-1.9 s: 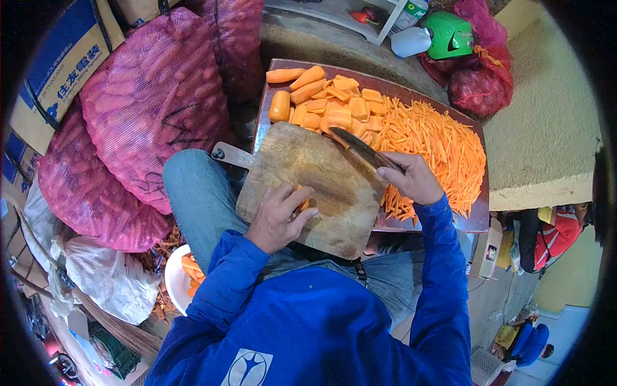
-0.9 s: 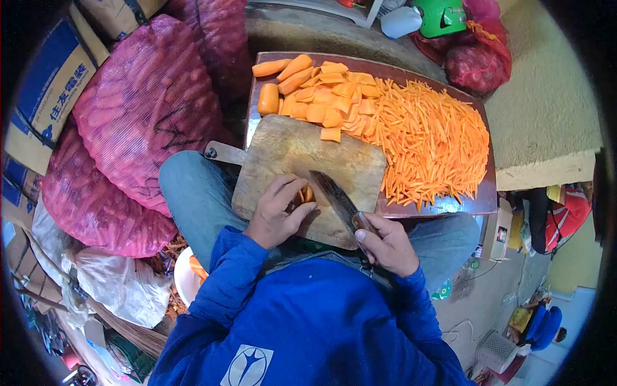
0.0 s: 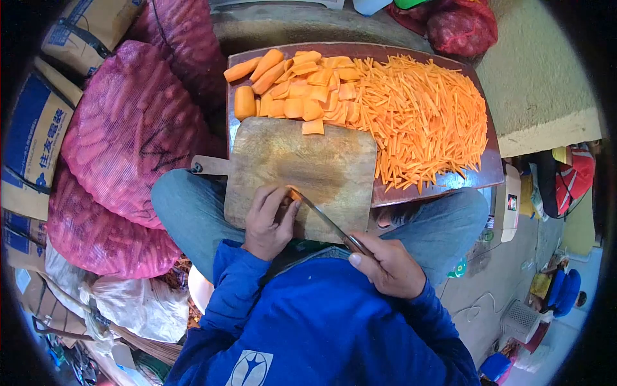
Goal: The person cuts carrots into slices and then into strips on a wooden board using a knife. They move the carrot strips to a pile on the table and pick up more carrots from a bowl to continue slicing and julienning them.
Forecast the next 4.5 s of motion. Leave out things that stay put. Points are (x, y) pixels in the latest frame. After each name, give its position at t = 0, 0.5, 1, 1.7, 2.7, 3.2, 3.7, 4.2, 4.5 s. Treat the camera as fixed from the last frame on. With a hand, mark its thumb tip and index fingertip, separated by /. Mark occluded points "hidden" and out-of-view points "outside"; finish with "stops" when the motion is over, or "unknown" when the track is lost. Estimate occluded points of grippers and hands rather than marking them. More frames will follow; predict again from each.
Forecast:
cleaver knife with wooden handle: (328, 222) (309, 211) (314, 207) (319, 207) (312, 207) (306, 207) (305, 201) stops
right hand: (350, 259)/(346, 243) (329, 244)/(331, 227) (334, 246)/(334, 226) (343, 237)/(341, 228) (337, 241)/(337, 232) (331, 243)/(332, 232) (322, 227)/(326, 217) (328, 237)/(327, 224) (329, 236)/(327, 224)

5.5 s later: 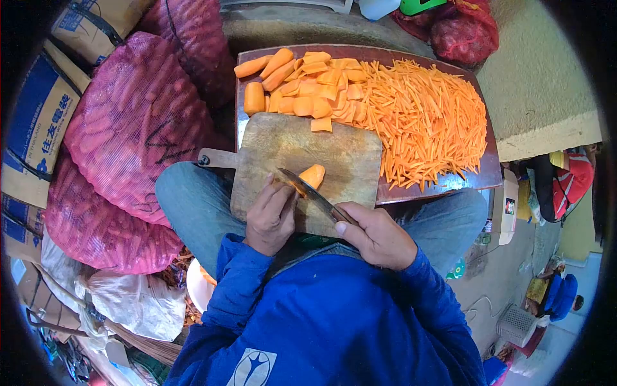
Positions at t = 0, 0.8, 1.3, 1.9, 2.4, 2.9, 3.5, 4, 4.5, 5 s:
cleaver knife with wooden handle: (314, 197) (353, 204) (349, 196) (348, 188) (354, 185) (352, 186) (352, 181) (359, 143) (353, 160) (362, 129)
small tapered carrot piece: (308, 180) (313, 179) (313, 165) (315, 158) (317, 156) (322, 84) (328, 91) (336, 91) (336, 91) hidden
left hand: (294, 198)/(293, 189) (310, 196)/(307, 169) (307, 178)/(309, 152) (312, 168)/(312, 149) (316, 166)/(314, 154) (332, 93)/(319, 80) (326, 112)/(329, 81) (301, 98)/(309, 77) (259, 98)/(251, 81) (263, 99)/(248, 76)
right hand: (336, 226)/(336, 219) (377, 201)/(363, 208) (369, 189)/(355, 200) (370, 184)/(357, 193) (376, 183)/(362, 190) (377, 183)/(363, 190) (374, 181)/(362, 189) (378, 159)/(378, 152) (384, 176)/(377, 173) (384, 142)/(389, 146)

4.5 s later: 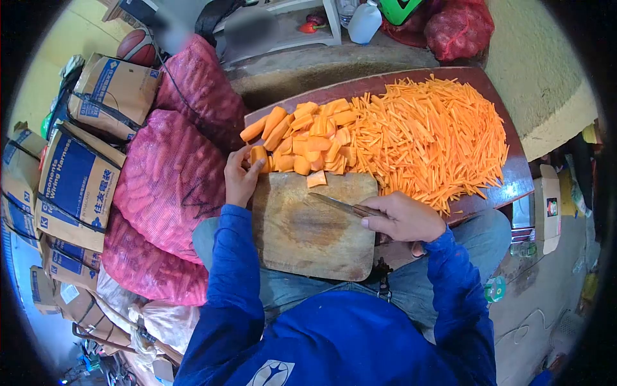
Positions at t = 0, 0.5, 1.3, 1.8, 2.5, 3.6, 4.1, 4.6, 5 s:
cleaver knife with wooden handle: (345, 207) (350, 175) (379, 163) (361, 203) (355, 220) (339, 218) stops
left hand: (261, 160)/(252, 146) (265, 160)/(248, 142) (297, 168)/(280, 136) (284, 166)/(268, 137) (266, 157)/(258, 139) (244, 158)/(237, 146) (214, 213)/(207, 205) (186, 220)/(209, 215) (189, 217)/(207, 216)
right hand: (364, 224)/(364, 219) (363, 189)/(374, 189) (396, 165)/(389, 168) (390, 209)/(381, 207) (377, 232)/(367, 222) (378, 193)/(368, 180) (493, 221)/(501, 198) (511, 204)/(498, 205) (506, 203)/(500, 202)

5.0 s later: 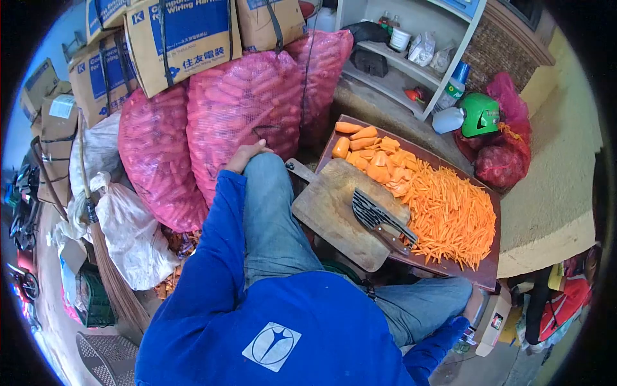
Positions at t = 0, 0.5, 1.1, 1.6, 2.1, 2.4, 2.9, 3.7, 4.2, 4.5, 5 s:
left hand: (264, 140)/(271, 153) (264, 144)/(269, 149) (260, 143)/(267, 145) (263, 146)/(269, 146) (261, 145)/(268, 148) (263, 148)/(268, 150) (259, 146)/(267, 151) (328, 134)/(326, 133) (346, 150)/(345, 136) (344, 148)/(341, 137) (365, 154)/(365, 143)
right hand: (473, 283)/(468, 283) (475, 281)/(468, 284) (475, 280)/(469, 284) (476, 279)/(470, 286) (475, 280)/(469, 285) (475, 280)/(469, 283) (480, 285)/(474, 284) (466, 269)/(470, 264) (391, 247)/(389, 225) stops

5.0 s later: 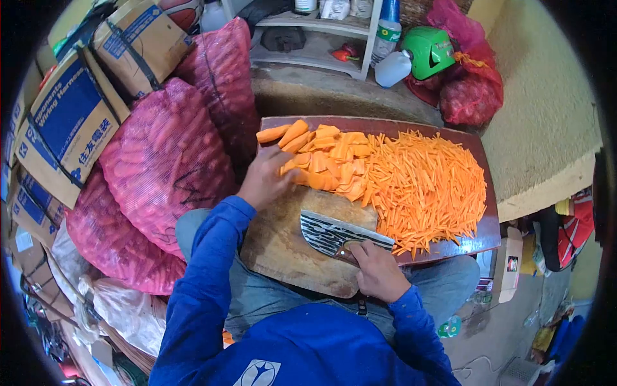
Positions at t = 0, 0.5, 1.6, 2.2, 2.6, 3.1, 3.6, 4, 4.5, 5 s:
cleaver knife with wooden handle: (341, 238) (341, 240) (345, 248) (327, 262) (310, 242) (309, 246) (316, 259) (312, 256) (303, 245) (310, 256)
left hand: (295, 168)/(291, 154) (318, 170)/(324, 151) (302, 256)/(303, 240) (302, 257)/(309, 243) (303, 258)/(308, 245) (302, 258)/(308, 245) (302, 258)/(306, 245) (299, 258)/(302, 245) (296, 258)/(300, 246) (294, 257)/(296, 245)
right hand: (363, 270)/(352, 246) (362, 270)/(352, 247) (358, 271)/(357, 247) (338, 297)/(343, 268) (325, 278)/(326, 252) (323, 280)/(324, 254) (329, 290)/(330, 266) (323, 287)/(325, 260) (317, 276)/(316, 250) (321, 286)/(322, 259)

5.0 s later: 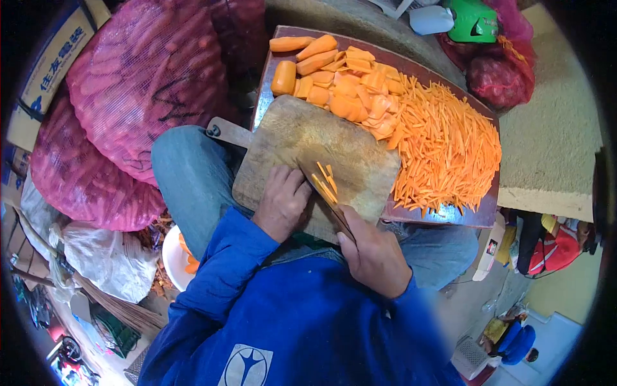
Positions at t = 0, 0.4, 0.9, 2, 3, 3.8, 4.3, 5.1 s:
cleaver knife with wooden handle: (326, 199) (322, 195) (317, 188) (322, 204) (457, 157) (466, 156) (464, 157) (458, 155)
left hand: (305, 197)/(310, 182) (303, 199)/(307, 186) (304, 199)/(305, 189) (291, 177)/(291, 173) (300, 176)/(299, 174) (410, 119)/(420, 97) (409, 114)/(426, 87) (389, 138)/(407, 126)
right hand: (339, 238)/(344, 205) (337, 235)/(340, 204) (335, 225)/(332, 199) (339, 236)/(338, 208) (465, 177)/(464, 165) (482, 173)/(471, 159) (478, 171)/(466, 159) (469, 171)/(459, 158)

